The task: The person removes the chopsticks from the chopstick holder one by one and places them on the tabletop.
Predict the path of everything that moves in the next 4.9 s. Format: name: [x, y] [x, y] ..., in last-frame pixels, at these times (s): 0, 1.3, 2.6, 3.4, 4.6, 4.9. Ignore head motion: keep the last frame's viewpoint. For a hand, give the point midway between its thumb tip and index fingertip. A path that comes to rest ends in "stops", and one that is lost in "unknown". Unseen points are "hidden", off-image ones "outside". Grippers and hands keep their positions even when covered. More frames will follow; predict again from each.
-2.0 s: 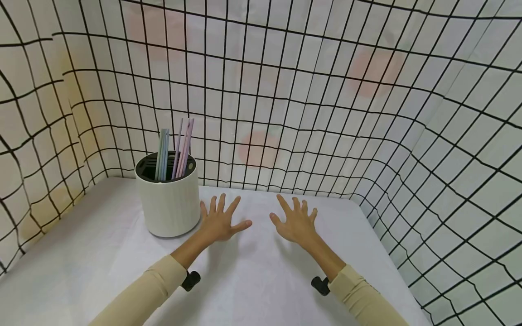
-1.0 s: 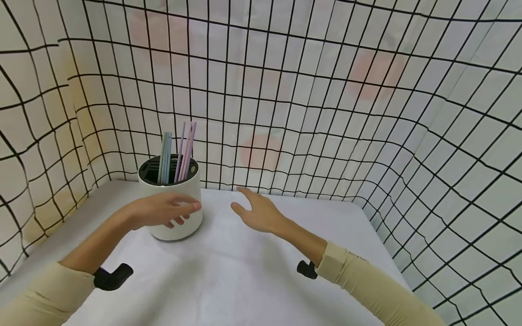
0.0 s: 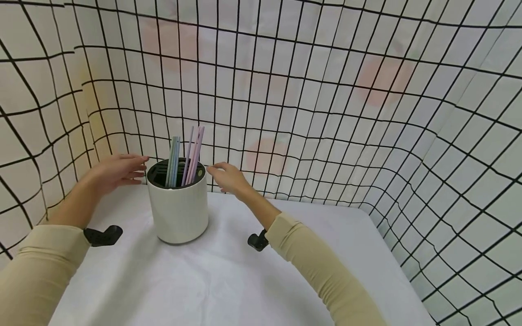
white cylindrical chopstick holder: [179, 203] [179, 203] [241, 221] [255, 224] stops
left hand: [153, 159] [162, 169] [225, 185] [240, 184] stops
right hand: [214, 166] [207, 170] [270, 190] [284, 194] [287, 183] [286, 185]

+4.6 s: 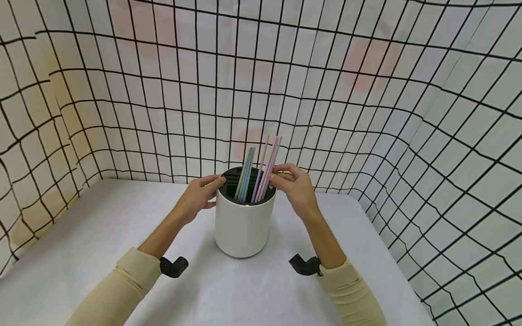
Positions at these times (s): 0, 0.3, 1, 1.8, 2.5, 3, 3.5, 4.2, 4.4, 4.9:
purple chopstick: [268, 170] [269, 170] [282, 149] [328, 162] [338, 212] [340, 236] [341, 241] stops
right hand: [274, 173] [273, 176] [286, 147] [332, 150] [340, 199] [338, 224] [339, 227] [341, 230] [342, 226] [325, 191]

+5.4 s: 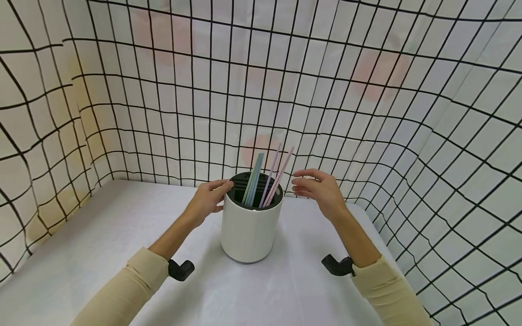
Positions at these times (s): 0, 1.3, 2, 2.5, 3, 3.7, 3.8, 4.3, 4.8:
pink chopstick: [280, 177] [283, 171] [309, 148] [328, 160] [340, 189] [343, 233] [344, 239] [344, 249] [345, 252]
right hand: [298, 178] [288, 166] [318, 134] [332, 149] [343, 175] [342, 217] [342, 220] [343, 233] [343, 236]

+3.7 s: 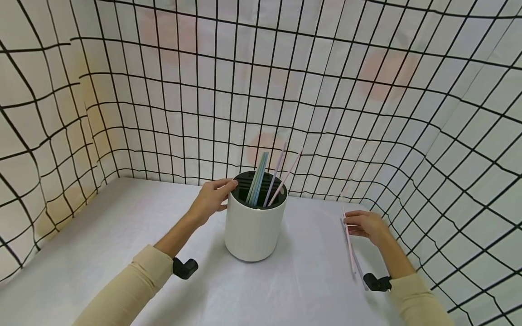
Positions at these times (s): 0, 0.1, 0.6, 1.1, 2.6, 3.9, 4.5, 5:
pink chopstick: [347, 234] [348, 239] [349, 249] [349, 252] stops
right hand: [347, 217] [346, 221] [347, 234] [347, 236] [348, 237] [345, 212] [316, 181] [293, 176]

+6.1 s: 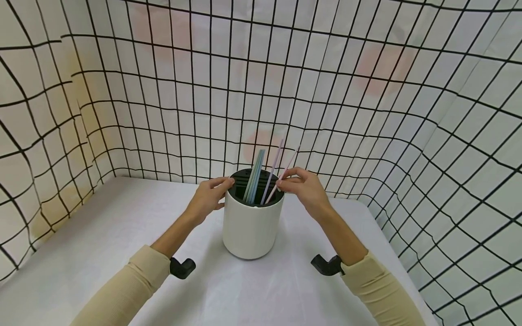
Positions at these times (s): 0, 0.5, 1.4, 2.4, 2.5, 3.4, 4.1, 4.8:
pink chopstick: [283, 175] [285, 170] [328, 152] [340, 231] [341, 234] [343, 252] stops
right hand: [282, 180] [287, 170] [334, 142] [342, 208] [342, 213] [340, 236] [342, 237] [341, 225]

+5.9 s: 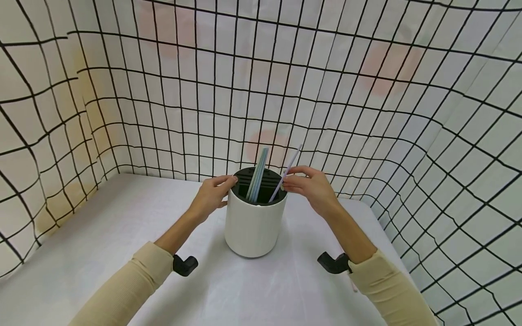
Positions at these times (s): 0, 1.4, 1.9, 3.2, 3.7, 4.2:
purple chopstick: [286, 173] [299, 162] [332, 149] [346, 229] [344, 241] [341, 247]
right hand: [288, 176] [304, 157] [338, 141] [348, 208] [344, 223] [340, 232]

